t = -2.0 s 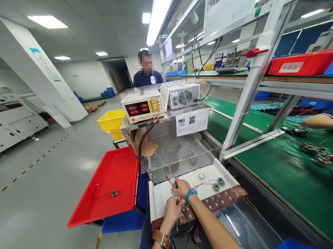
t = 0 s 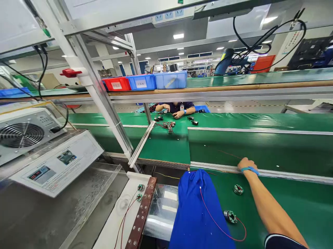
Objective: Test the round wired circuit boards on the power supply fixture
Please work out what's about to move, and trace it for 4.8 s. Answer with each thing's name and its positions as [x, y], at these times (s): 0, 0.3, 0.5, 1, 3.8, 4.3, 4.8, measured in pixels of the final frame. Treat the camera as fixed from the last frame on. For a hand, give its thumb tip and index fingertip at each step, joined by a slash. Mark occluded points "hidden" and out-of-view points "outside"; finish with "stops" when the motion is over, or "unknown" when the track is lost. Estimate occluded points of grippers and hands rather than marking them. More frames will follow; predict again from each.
round green circuit board with red wires: hidden [205, 152] [150, 189] outside outside outside outside
right hand: [240, 160]/[242, 159] [204, 155]/[203, 150] [151, 195]/[145, 187] outside unknown

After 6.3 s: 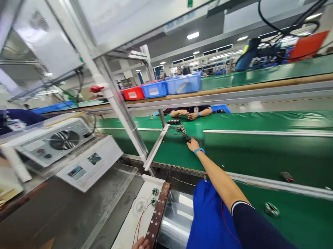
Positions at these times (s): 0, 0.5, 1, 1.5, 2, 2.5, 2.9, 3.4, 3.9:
round green circuit board with red wires: hidden hidden [179, 178] outside outside outside outside outside outside
right hand: [188, 143]/[189, 139] [264, 167]/[266, 169] [180, 185]/[175, 174] outside outside outside outside outside outside

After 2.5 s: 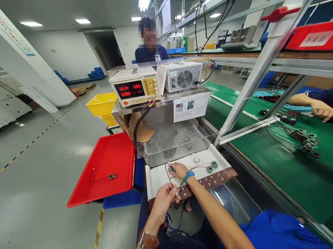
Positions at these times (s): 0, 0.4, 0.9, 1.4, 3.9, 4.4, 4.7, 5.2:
round green circuit board with red wires: hidden hidden hidden hidden outside [174, 164] [168, 168] [169, 170]
left hand: [177, 188]/[177, 190] [180, 181]/[181, 182] [179, 182]/[180, 184] [177, 184]/[178, 185] [214, 188]/[209, 173] [179, 200]/[184, 205] [180, 212]/[185, 218] [186, 210]/[189, 216]
right hand: [171, 174]/[170, 167] [171, 173]/[171, 168] [171, 173]/[171, 168] [171, 174]/[170, 169] outside [170, 167]/[174, 163] [163, 170]/[170, 165] [163, 171]/[170, 166]

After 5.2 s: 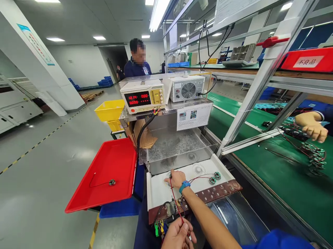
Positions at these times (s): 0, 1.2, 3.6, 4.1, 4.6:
round green circuit board with red wires: [171, 177] [174, 176] [313, 157] [305, 156] hidden
left hand: [188, 221]/[191, 229] [179, 192]/[181, 192] unknown
right hand: [165, 178]/[172, 174] [172, 180]/[173, 175] [284, 154]/[293, 152] outside outside

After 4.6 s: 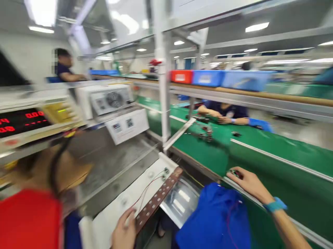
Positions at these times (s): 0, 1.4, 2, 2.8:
round green circuit board with red wires: [234, 173] [125, 203] stops
left hand: [133, 211]/[137, 211] [109, 235]/[120, 233] [129, 215]/[131, 220] [128, 218]/[130, 222]
right hand: [227, 174]/[228, 174] [129, 197]/[122, 195] [121, 209]/[121, 203] [121, 210]/[120, 206]

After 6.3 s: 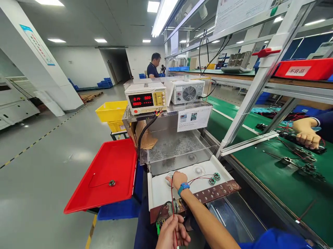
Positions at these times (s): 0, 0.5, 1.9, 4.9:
left hand: [178, 213]/[183, 221] [185, 212]/[190, 221] [182, 190]/[181, 194] [199, 189]/[198, 188]
right hand: [166, 176]/[175, 176] [171, 182]/[174, 175] [172, 182]/[174, 176] outside

